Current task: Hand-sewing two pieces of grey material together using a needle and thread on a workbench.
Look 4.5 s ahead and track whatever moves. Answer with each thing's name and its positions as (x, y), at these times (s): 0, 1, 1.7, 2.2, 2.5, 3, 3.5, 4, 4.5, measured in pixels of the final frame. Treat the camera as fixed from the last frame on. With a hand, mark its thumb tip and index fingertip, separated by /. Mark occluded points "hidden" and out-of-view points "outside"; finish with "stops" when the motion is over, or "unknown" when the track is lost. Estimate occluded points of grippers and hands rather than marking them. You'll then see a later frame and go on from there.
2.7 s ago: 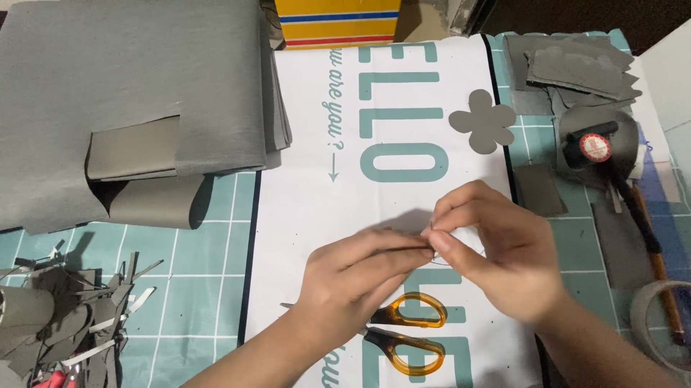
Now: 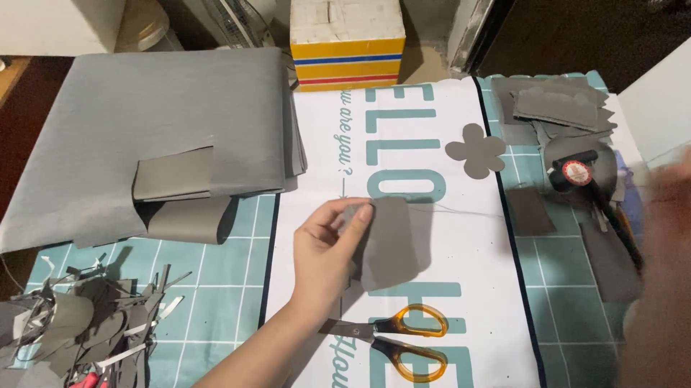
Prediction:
small layered grey material pieces: (362, 228) (403, 252) (403, 238) (399, 243) (369, 231) (403, 278) (371, 297) stops
sewing needle with dark thread: hidden (418, 223) (416, 228) (415, 232) (430, 227) (427, 226) (396, 267) (395, 263) (399, 259)
left hand: (365, 210)/(369, 203) (397, 238)/(399, 222) (392, 249)/(408, 236) (398, 250)/(406, 237) (377, 223)/(379, 209) (393, 238)/(400, 236) (388, 249)/(394, 263) (392, 253)/(404, 270) (391, 253)/(408, 273)

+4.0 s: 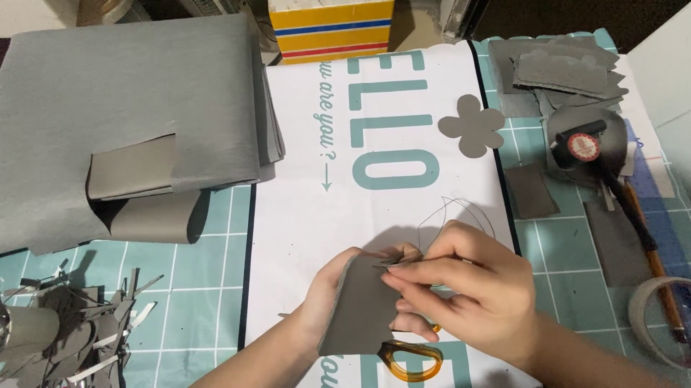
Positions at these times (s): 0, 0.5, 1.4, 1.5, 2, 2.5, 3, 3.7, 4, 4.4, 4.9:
small layered grey material pieces: (361, 306) (362, 303) (401, 298) (398, 305) (395, 309) (402, 286) (391, 276) (388, 272) (386, 271) (364, 248) (357, 290)
sewing needle with dark thread: (383, 266) (388, 262) (411, 241) (411, 243) (410, 247) (412, 232) (446, 200) (407, 230) (408, 231) (418, 236) (397, 268)
left hand: (381, 252)/(395, 270) (380, 252)/(400, 272) (394, 245)/(380, 248) (395, 248)/(378, 254) (396, 250)/(372, 263) (400, 252)/(393, 235) (386, 239)/(382, 227) (387, 237)/(383, 225) (390, 243)/(391, 235) (380, 232)/(378, 223) (378, 244)/(385, 248)
right hand: (394, 276)/(399, 269) (397, 272)/(405, 267) (429, 234)/(419, 239) (428, 239)/(419, 244) (434, 241)/(417, 247) (426, 233)/(422, 235) (453, 203)/(459, 206) (427, 246)/(424, 248) (427, 248)/(425, 250) (429, 247)/(429, 250) (403, 283)/(410, 276)

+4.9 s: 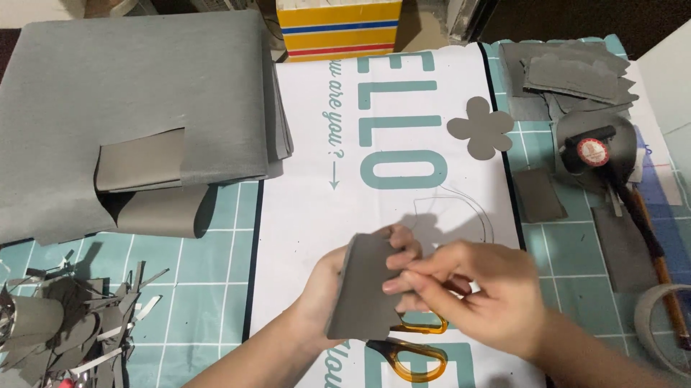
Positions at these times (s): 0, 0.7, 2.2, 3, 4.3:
small layered grey material pieces: (365, 289) (369, 294) (362, 295) (389, 302) (403, 280)
sewing needle with dark thread: (406, 268) (400, 258) (400, 250) (415, 244) (410, 233)
left hand: (387, 244)/(393, 248) (395, 246)/(400, 255) (398, 248)/(402, 256) (396, 236)/(382, 250) (403, 244)/(397, 241)
right hand: (412, 283)/(419, 277) (414, 281)/(415, 272) (420, 254)/(416, 254) (424, 247)/(422, 246) (432, 240)/(439, 216)

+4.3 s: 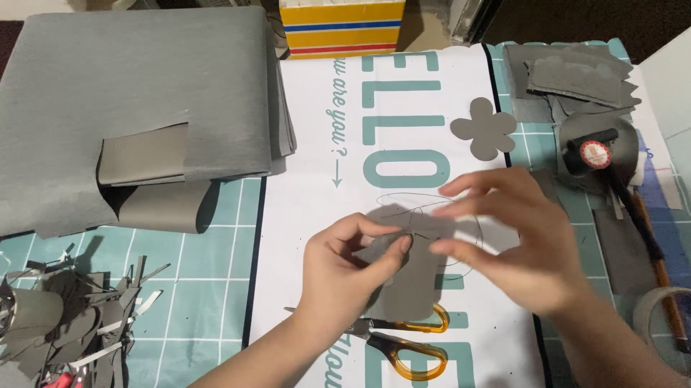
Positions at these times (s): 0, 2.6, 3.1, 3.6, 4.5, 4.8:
small layered grey material pieces: (405, 280) (331, 199) (328, 198) (348, 216) (391, 259) (393, 265)
left hand: (406, 244)/(400, 241) (334, 192)/(336, 191) (333, 190)/(333, 190) (361, 206)/(363, 186) (393, 231)/(400, 224) (390, 226)/(401, 220)

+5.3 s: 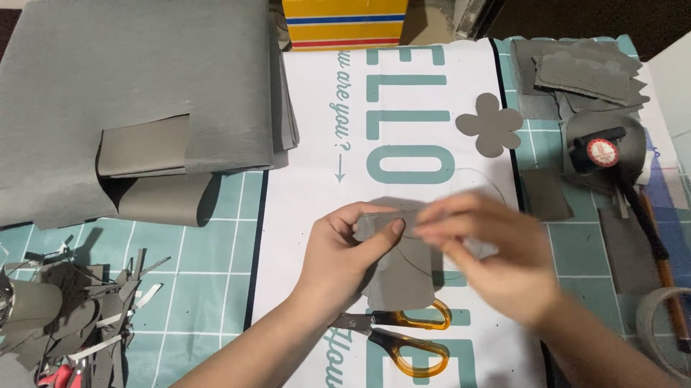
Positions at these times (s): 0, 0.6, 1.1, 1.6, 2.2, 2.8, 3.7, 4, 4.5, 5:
small layered grey material pieces: (397, 262) (400, 259) (403, 259) (405, 258) (393, 248) (382, 238) (410, 252) (422, 266) (423, 267) (417, 269)
sewing needle with dark thread: (415, 230) (420, 223) (420, 220) (421, 219) (423, 228) (412, 221) (433, 238) (447, 242) (454, 241) (459, 226)
left hand: (400, 224)/(400, 217) (400, 227)/(405, 215) (403, 228)/(408, 216) (404, 229)/(409, 216) (411, 249)/(407, 241) (399, 238)/(399, 229) (411, 251)/(426, 242) (422, 266)/(438, 260) (430, 276)/(441, 263) (415, 258)/(439, 257)
right hand: (432, 233)/(422, 233) (429, 230)/(437, 238) (432, 228)/(437, 237) (433, 229)/(436, 237) (433, 234)/(441, 254) (423, 245)/(420, 227) (440, 237)/(443, 227) (449, 232)/(450, 240) (477, 207)/(458, 213) (446, 243)/(455, 246)

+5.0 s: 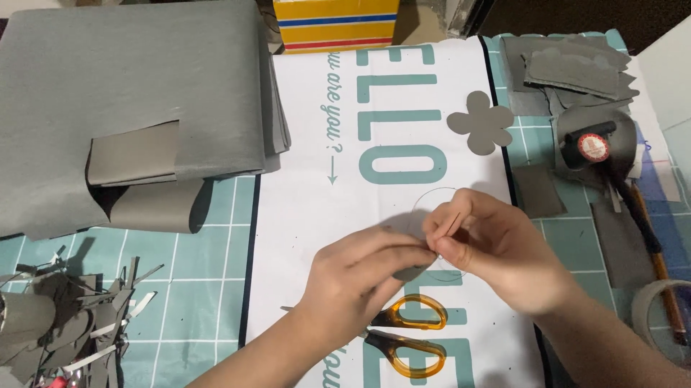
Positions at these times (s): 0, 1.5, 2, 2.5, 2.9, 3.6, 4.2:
small layered grey material pieces: (408, 271) (403, 261) (390, 249) (390, 252) (404, 263) (401, 270) (401, 285)
sewing needle with dark thread: (450, 225) hidden hidden hidden (490, 199) (428, 230) (425, 246)
left hand: (407, 259)/(430, 257) (400, 235)/(403, 227) (384, 222)/(388, 215) (386, 223)/(390, 218) (401, 243)/(405, 242) stops

